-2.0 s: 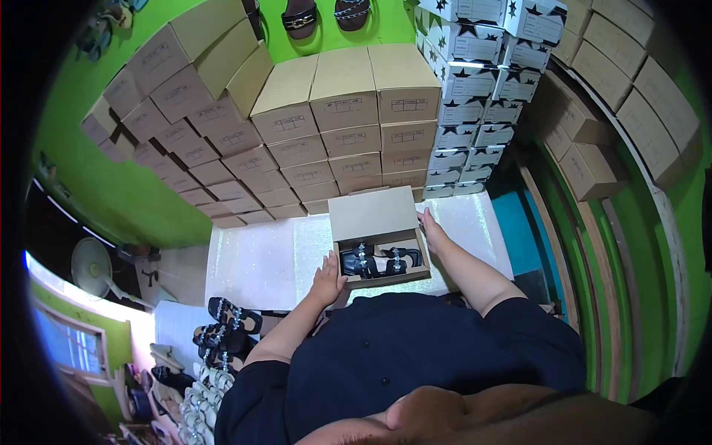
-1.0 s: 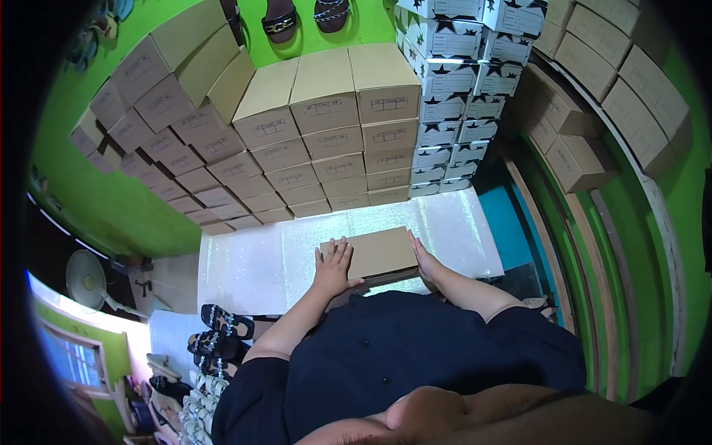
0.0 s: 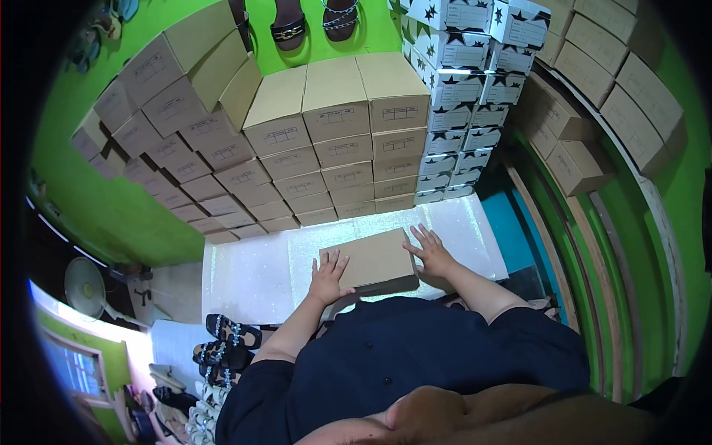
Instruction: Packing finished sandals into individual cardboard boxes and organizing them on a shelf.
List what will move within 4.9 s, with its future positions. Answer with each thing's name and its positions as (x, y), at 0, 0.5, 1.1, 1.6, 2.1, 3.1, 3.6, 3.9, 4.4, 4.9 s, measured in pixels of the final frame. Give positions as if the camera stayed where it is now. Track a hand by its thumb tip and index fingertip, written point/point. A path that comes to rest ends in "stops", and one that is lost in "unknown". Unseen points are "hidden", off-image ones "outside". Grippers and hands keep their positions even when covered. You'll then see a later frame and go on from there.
brown cardboard shoebox: (369, 264) (337, 267) (303, 270) (323, 268) (493, 219) (593, 154) (588, 151) stops
left hand: (355, 292)/(347, 258) (316, 279)/(308, 258) (308, 291)/(283, 255) (314, 290)/(299, 249) (376, 248)/(372, 208) (413, 227)/(408, 193) (407, 230)/(401, 197) (413, 230)/(408, 197) (385, 238)/(376, 206) (290, 269)/(266, 242)
right hand: (417, 268)/(403, 241) (377, 282)/(350, 245) (325, 286)/(309, 238) (354, 279)/(339, 240) (497, 256)/(518, 216) (568, 171)/(599, 156) (566, 164)/(597, 157) (566, 164)/(595, 161) (522, 166)/(546, 151) (324, 143)/(312, 97)

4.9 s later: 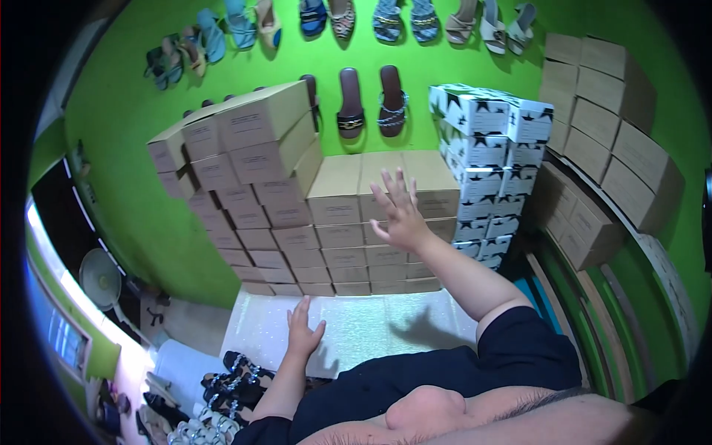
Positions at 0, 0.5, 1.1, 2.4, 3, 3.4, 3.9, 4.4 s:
brown cardboard shoebox: (261, 117) (261, 118) (287, 104) (380, 300) (391, 331) (392, 329) (394, 324) (393, 322)
left hand: (324, 325)/(308, 298) (247, 336)/(226, 314) (254, 335)/(233, 312) (348, 333)/(331, 317) (370, 346)/(359, 325) (389, 352)/(381, 322) (377, 308)/(374, 296) (368, 339)/(364, 312)
right hand: (375, 222)/(372, 184) (285, 143)/(255, 98) (318, 136)/(300, 85) (438, 308)/(428, 278) (415, 345)/(411, 329) (412, 358)/(406, 352) (413, 353)/(415, 351) (421, 340)/(418, 332)

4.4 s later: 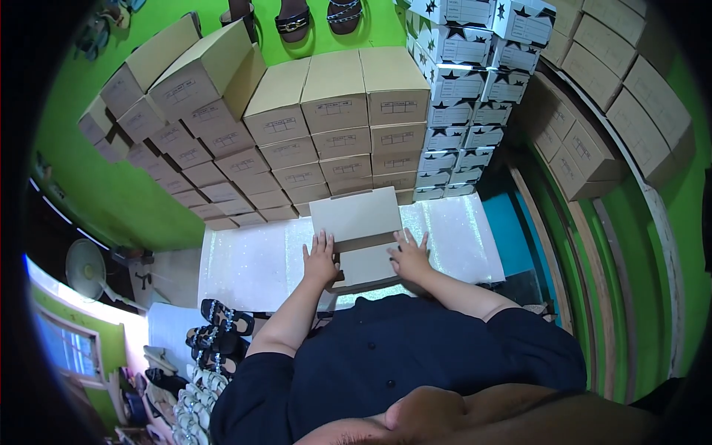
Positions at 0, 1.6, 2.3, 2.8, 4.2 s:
pair of black sandals with shiny straps: (227, 317) (227, 317) (227, 317) (228, 319) (260, 281)
left hand: (337, 264)/(330, 234) (336, 286)/(313, 250) (233, 291)/(211, 276) (220, 308)/(204, 301) (255, 304)/(241, 274)
right hand: (393, 262)/(389, 253) (401, 266)/(408, 238) (313, 278)/(309, 255) (269, 336)/(246, 314) (293, 283)/(271, 259)

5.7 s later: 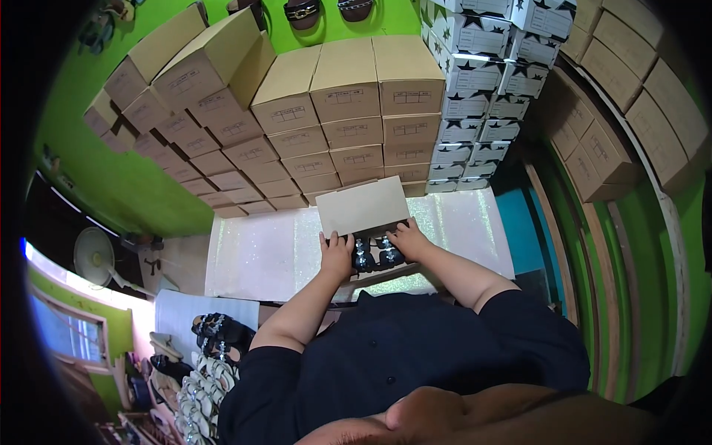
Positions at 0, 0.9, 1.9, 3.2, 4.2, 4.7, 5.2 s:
brown cardboard shoebox: (368, 228) (368, 228) (368, 228) (373, 240) (376, 257) stops
left hand: (354, 270)/(351, 235) (359, 254)/(360, 253) (330, 264)/(319, 241) (343, 276)/(331, 249) (323, 263)/(303, 236) (371, 279)/(363, 248) (371, 281)/(362, 250)
right hand: (405, 254)/(390, 233) (395, 252)/(390, 251) (418, 243)/(418, 225) (412, 254)/(416, 228) (429, 236)/(416, 230) (424, 242)/(415, 236) (424, 246)/(419, 237)

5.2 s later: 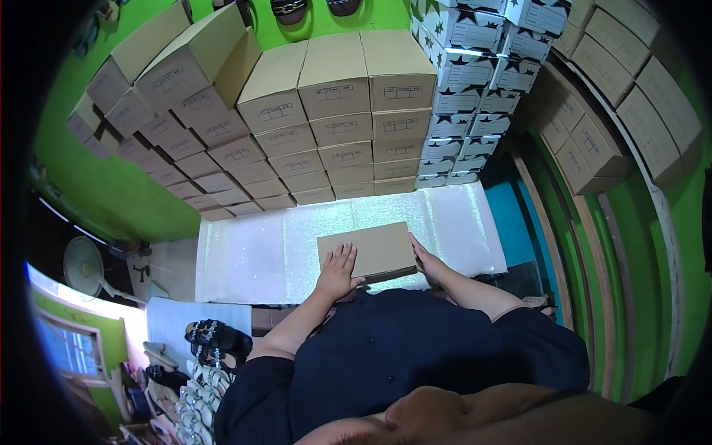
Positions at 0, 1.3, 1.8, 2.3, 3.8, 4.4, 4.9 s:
brown cardboard shoebox: (367, 254) (315, 249) (295, 252) (321, 244) (616, 215) (614, 208) (616, 209)
left hand: (363, 279)/(353, 248) (307, 272)/(286, 239) (294, 278)/(267, 239) (311, 268)/(289, 216) (442, 243)/(444, 201) (449, 246)/(454, 206) (457, 248)/(466, 210)
right hand: (416, 242)/(411, 233) (343, 267)/(324, 215) (328, 265)/(312, 208) (357, 263)/(348, 212) (580, 238)/(610, 221) (577, 231)/(605, 214) (578, 229)/(606, 212)

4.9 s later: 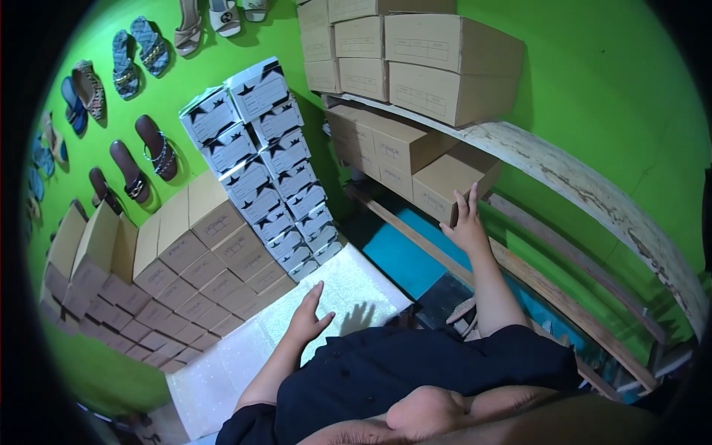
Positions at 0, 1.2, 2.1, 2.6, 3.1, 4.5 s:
brown cardboard shoebox: (454, 182) (436, 196) stops
brown cardboard shoebox: (91, 253) (91, 253) (98, 252) (145, 315) (217, 343) (273, 350)
left hand: (333, 316)/(320, 283) (208, 421)/(183, 410) (191, 422)/(170, 411) (168, 389)/(155, 377) (196, 378)/(188, 366) (274, 372)/(252, 348)
right hand: (443, 226)/(455, 191) (236, 357)/(211, 342) (122, 268)/(90, 250) (202, 323)/(174, 311) (272, 325)/(245, 313) (316, 364)/(298, 358)

